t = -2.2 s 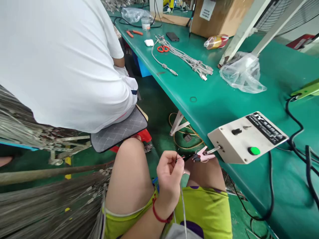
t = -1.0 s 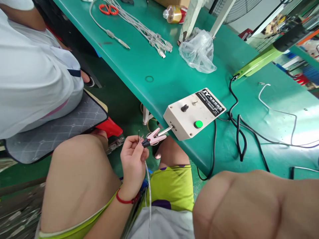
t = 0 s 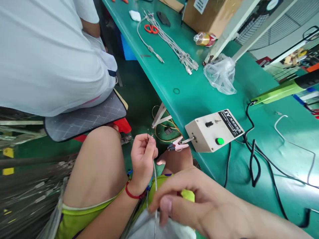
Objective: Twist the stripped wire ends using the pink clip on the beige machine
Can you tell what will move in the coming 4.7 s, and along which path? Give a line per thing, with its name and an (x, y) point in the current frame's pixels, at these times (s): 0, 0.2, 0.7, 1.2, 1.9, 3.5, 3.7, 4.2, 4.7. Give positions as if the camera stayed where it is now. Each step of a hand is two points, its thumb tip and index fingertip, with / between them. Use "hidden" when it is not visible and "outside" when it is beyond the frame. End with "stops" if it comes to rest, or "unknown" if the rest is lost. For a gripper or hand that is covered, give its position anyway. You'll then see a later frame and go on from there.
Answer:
grey cable with stripped wire ends: (156, 178) (152, 179) (153, 179) (152, 178) (154, 178) (151, 188) (154, 199) (166, 174) (169, 177)
left hand: (154, 138)/(152, 141) (154, 142)/(152, 145) (155, 151)/(154, 153) (158, 147)/(157, 153) (162, 147)/(160, 153) (150, 159)/(148, 162) (156, 168)/(154, 169) (166, 169)/(167, 172) (171, 178)/(169, 176)
right hand: (155, 205)/(147, 219) (158, 170)/(152, 173) (183, 142)/(171, 137) (186, 138)/(177, 148) (185, 138)/(171, 140) (198, 170)/(191, 176) (155, 185)/(164, 177) (171, 161)/(169, 165) (170, 157)/(169, 168)

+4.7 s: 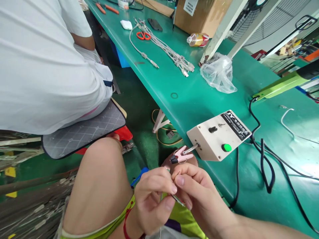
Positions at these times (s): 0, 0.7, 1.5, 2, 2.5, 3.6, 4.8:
grey cable with stripped wire ends: (175, 198) (158, 206) (159, 202) (156, 208) (157, 209) (174, 188) (169, 180)
left hand: (177, 199)/(175, 195) (160, 168)/(160, 171) (164, 162)/(164, 167) (164, 163)/(164, 169) (161, 165)/(161, 170) (177, 198)/(178, 197) (171, 183)/(172, 179)
right hand: (174, 173)/(174, 184) (188, 151)/(175, 145) (187, 150)/(178, 155) (253, 201)/(238, 222) unknown

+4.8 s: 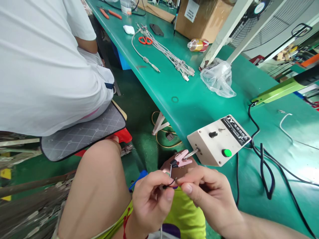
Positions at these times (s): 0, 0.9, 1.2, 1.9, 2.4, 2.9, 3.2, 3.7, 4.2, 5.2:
grey cable with stripped wire ends: (169, 185) (159, 209) (158, 209) (158, 210) (159, 213) (158, 223) (167, 193) (172, 191) (158, 212) (163, 205)
left hand: (172, 189)/(172, 184) (162, 171)/(161, 175) (162, 169)/(162, 174) (164, 168)/(165, 172) (164, 168)/(164, 172) (159, 179)/(158, 183) (171, 190)/(169, 192) (176, 204)/(178, 204) (162, 175)/(162, 179) (166, 166)/(167, 171)
right hand: (180, 183)/(179, 188) (182, 158)/(180, 189) (189, 154)/(174, 154) (186, 154)/(176, 168) unknown

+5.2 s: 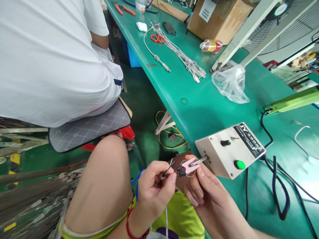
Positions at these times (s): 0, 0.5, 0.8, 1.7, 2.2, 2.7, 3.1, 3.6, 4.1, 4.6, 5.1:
grey cable with stripped wire ends: (166, 214) (161, 222) (158, 227) (155, 233) (158, 222) (160, 218) (161, 219) (160, 222) (160, 222) (157, 228) (156, 228)
left hand: (172, 171)/(173, 176) (170, 175)/(172, 178) (169, 175)/(170, 180) (167, 182)/(167, 186) (167, 176)/(168, 179) (167, 172)/(169, 176) (170, 173)/(172, 177) (171, 174)/(171, 177) (168, 174)/(168, 179) (166, 180)/(165, 184) (166, 178)/(166, 181)

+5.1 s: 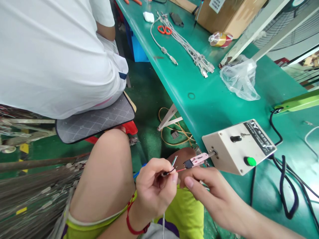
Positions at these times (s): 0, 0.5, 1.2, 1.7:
grey cable with stripped wire ends: (164, 218) (167, 209) (165, 208) (169, 171)
right hand: (182, 176)/(185, 196) (176, 187)/(194, 199) (207, 155)/(188, 153) (204, 155)/(192, 156)

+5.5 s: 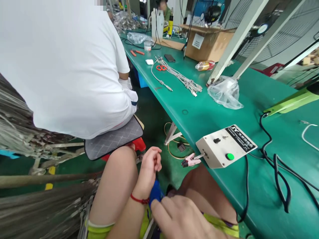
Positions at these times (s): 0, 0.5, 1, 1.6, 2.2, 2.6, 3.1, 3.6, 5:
grey cable with stripped wire ends: (149, 228) (161, 188) (162, 213) (186, 180) (181, 186) (177, 183) (180, 182) (176, 176) (175, 167)
left hand: (161, 151)/(160, 153) (168, 149)/(164, 152) (170, 164)/(169, 167) (188, 182)/(187, 184) (189, 187)/(187, 191) (186, 181)/(183, 185) (186, 183)/(184, 187) (177, 175)/(177, 178) (177, 166)/(177, 168)

